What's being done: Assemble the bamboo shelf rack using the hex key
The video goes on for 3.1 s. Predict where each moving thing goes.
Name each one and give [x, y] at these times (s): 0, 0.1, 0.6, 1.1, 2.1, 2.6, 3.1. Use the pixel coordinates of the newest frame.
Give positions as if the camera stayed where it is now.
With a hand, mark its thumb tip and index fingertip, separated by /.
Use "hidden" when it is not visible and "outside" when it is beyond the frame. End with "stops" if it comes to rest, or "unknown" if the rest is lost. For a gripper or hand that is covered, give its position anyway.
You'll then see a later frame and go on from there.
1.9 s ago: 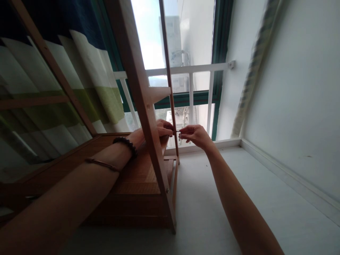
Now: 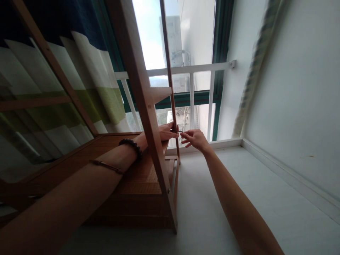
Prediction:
left hand: [180, 137]/[179, 132] [181, 137]/[179, 132] [180, 136]/[172, 139] [180, 136]/[172, 140] [181, 137]/[175, 140] unknown
right hand: [179, 134]/[181, 136] [180, 135]/[182, 139] [182, 133]/[182, 140] [181, 133]/[181, 133] [181, 124]/[180, 133] [181, 125]/[182, 122] [186, 123]/[183, 132]

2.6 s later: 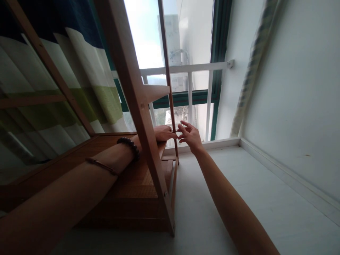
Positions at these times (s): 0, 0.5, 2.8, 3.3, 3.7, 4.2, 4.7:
right hand: [179, 125]/[181, 121] [184, 123]/[181, 131] [178, 126]/[179, 127] [180, 133]/[182, 147] [180, 141]/[181, 141] [182, 136]/[179, 132] [180, 126]/[178, 130]

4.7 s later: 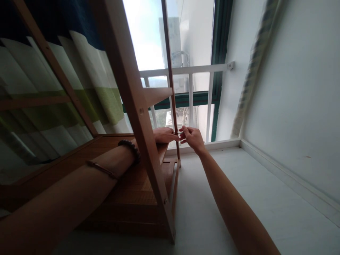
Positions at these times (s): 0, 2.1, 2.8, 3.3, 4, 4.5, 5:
small metal hex key: [182, 130] [181, 133] [181, 138] [181, 131] [182, 125] [183, 125] [183, 129]
right hand: [180, 127]/[178, 131] [182, 131]/[180, 138] [184, 143]/[181, 135] [179, 133]/[180, 137] [179, 128]/[179, 133] [179, 131]/[181, 139] [181, 133]/[180, 138]

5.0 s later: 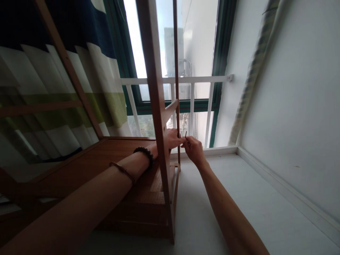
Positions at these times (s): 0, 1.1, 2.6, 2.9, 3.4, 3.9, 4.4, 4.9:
small metal hex key: [185, 135] [183, 139] [183, 141] [184, 142] [183, 140] [182, 139] [182, 142] [198, 135]
left hand: [184, 139]/[179, 143] [184, 140]/[182, 141] [182, 145]/[182, 144] [184, 146]/[182, 146] [182, 146]/[182, 145] [183, 143]/[182, 144] [185, 138]/[179, 145] [183, 139]/[181, 144]
right hand: [183, 140]/[182, 143] [183, 139]/[183, 140] [183, 135]/[184, 145] [184, 144]/[183, 145] [183, 136]/[184, 144] [182, 138]/[181, 142] [181, 137]/[182, 146] [199, 128]/[198, 137]

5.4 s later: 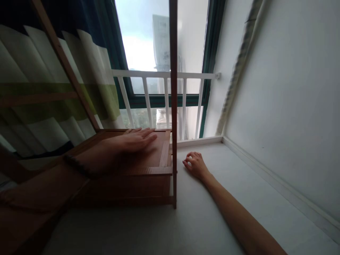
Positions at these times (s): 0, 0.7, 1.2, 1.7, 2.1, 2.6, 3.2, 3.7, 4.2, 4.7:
small metal hex key: hidden hidden hidden [196, 164] hidden hidden hidden [210, 153] [192, 155] [148, 156]
bamboo shelf rack frame: [125, 145] [122, 148] [124, 150] [123, 150] [129, 149] [141, 143] [142, 144] [148, 143] [145, 141] [144, 144]
left hand: [153, 141]/[153, 133] [122, 167]/[130, 155] [125, 183]/[125, 166] [127, 206]/[129, 184] [135, 208]/[136, 187] [147, 200]/[147, 183] [134, 200]/[125, 178] [143, 198]/[136, 179] [141, 198]/[137, 180] [121, 209]/[132, 193]
right hand: [184, 162]/[186, 163] [197, 156]/[197, 156] [196, 160]/[197, 156] [195, 164]/[196, 163] [184, 166]/[184, 162] [192, 170]/[191, 168] [200, 161]/[199, 158] [212, 160]/[210, 152] [192, 163]/[188, 158] [152, 158]/[147, 155]

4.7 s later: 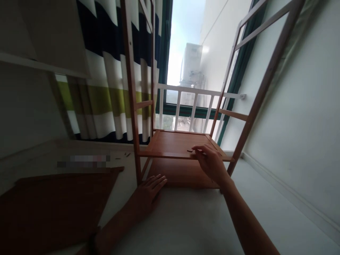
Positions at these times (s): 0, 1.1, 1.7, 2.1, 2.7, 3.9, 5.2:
bamboo shelf panel: [56, 209] [43, 218] [35, 219] [5, 211] [164, 170] [126, 179] [173, 127]
left hand: [160, 190]/[169, 180] [33, 194]/[2, 209] [0, 194]/outside outside [133, 159]/[141, 147] [122, 155]/[127, 146] [139, 150]/[134, 143]
right hand: [197, 152]/[192, 149] [109, 235]/[111, 204] [115, 228]/[123, 190] [101, 230]/[106, 186] [216, 155]/[210, 149] [204, 157]/[206, 150] [213, 134]/[213, 143]

